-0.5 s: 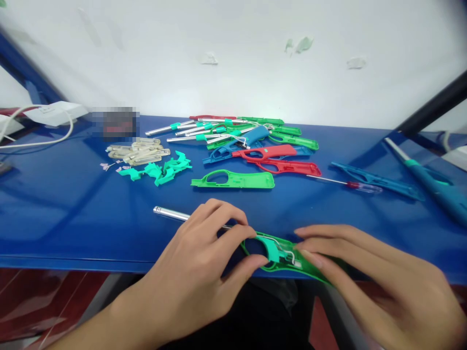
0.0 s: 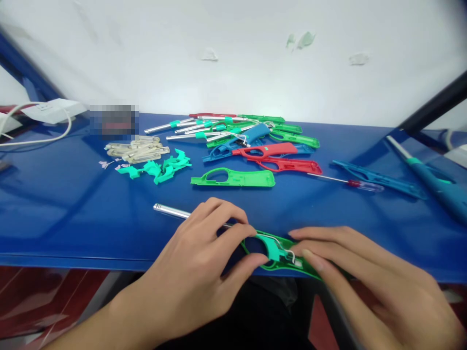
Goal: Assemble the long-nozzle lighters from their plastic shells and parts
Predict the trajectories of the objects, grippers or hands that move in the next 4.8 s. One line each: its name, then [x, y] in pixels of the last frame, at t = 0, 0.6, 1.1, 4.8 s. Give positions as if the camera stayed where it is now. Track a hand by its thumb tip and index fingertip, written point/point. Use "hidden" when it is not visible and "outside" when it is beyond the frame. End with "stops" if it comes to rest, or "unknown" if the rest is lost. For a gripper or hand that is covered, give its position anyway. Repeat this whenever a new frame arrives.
right hand: [313, 268]/[294, 255] [310, 270]/[296, 256] [310, 268]/[296, 257] [322, 284]/[288, 269]

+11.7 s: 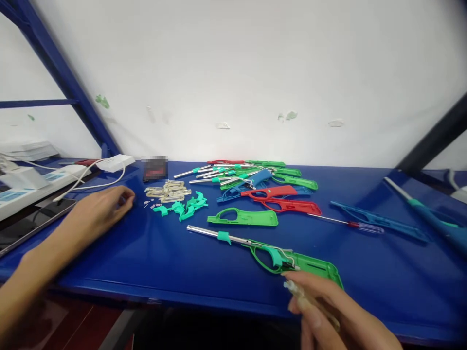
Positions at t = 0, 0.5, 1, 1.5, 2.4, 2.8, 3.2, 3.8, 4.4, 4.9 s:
clear plastic gas tank: hidden [278, 280] [281, 279] [289, 266] [279, 275] [279, 277] [280, 280] [273, 282] [269, 281] [314, 270]
left hand: [137, 198]/[133, 201] [232, 246]/[233, 248] [256, 243]/[257, 252] [262, 252]/[258, 262] [268, 266]/[262, 273] [265, 261]/[254, 278] [264, 266]/[248, 287] [258, 264]/[241, 294] [255, 261]/[243, 293] [252, 260]/[249, 294]

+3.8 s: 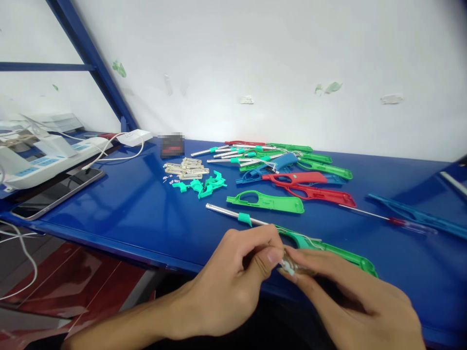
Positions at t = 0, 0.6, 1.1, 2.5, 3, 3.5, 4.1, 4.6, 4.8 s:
green lighter half-shell with metal nozzle and teal trigger: [295, 239] [295, 239] [295, 239] [316, 239] [325, 240] stops
clear plastic gas tank: [299, 268] [295, 266] [351, 263] hidden [350, 242] [345, 246] [347, 250] [340, 249] [341, 246]
left hand: [289, 249]/[266, 276] [285, 246]/[267, 274] [279, 244]/[271, 276] [313, 229]/[315, 240] stops
right hand: [293, 264]/[288, 262] [293, 262]/[286, 259] [335, 256]/[342, 237] unknown

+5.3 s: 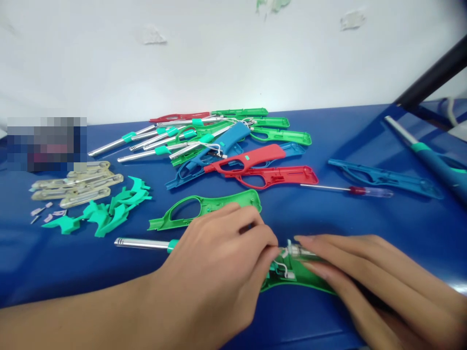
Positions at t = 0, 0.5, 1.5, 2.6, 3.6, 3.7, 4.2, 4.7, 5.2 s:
clear plastic gas tank: [308, 253] [307, 255] [306, 258] [308, 258] [304, 259] [305, 256] [308, 256] [310, 258] [315, 260]
left hand: [272, 240]/[275, 256] [266, 255]/[273, 257] [264, 255]/[274, 262] [267, 250]/[275, 255] [264, 250]/[275, 255] [264, 250]/[276, 255] [272, 246]/[273, 250] [267, 251]/[275, 255] [266, 248]/[276, 253]
right hand: [325, 295]/[297, 259] [335, 302]/[300, 259] [343, 311]/[308, 266] [343, 304]/[309, 265] [346, 301]/[307, 266] [343, 304]/[308, 264] [338, 277]/[306, 257] [336, 309]/[312, 266] [324, 264]/[303, 258]

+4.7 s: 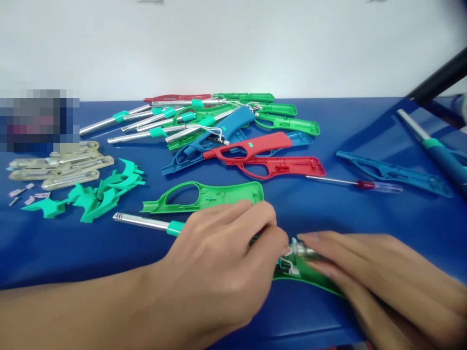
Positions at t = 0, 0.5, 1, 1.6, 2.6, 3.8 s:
green lighter half-shell with metal nozzle and teal trigger: [281, 266] [279, 265] [283, 266] [283, 266] [283, 266] [256, 242]
clear plastic gas tank: [309, 252] [318, 255] [318, 256] [316, 258] [319, 263] hidden
left hand: [268, 245]/[276, 249] [267, 241]/[276, 246] [265, 243]/[279, 244] [266, 244]/[280, 244] [259, 247]/[278, 248] [272, 259]/[298, 285]
right hand: [333, 303]/[313, 260] [327, 259]/[306, 253] [315, 273]/[300, 251] [323, 259]/[300, 251] [318, 264]/[304, 256] [333, 267]/[309, 261]

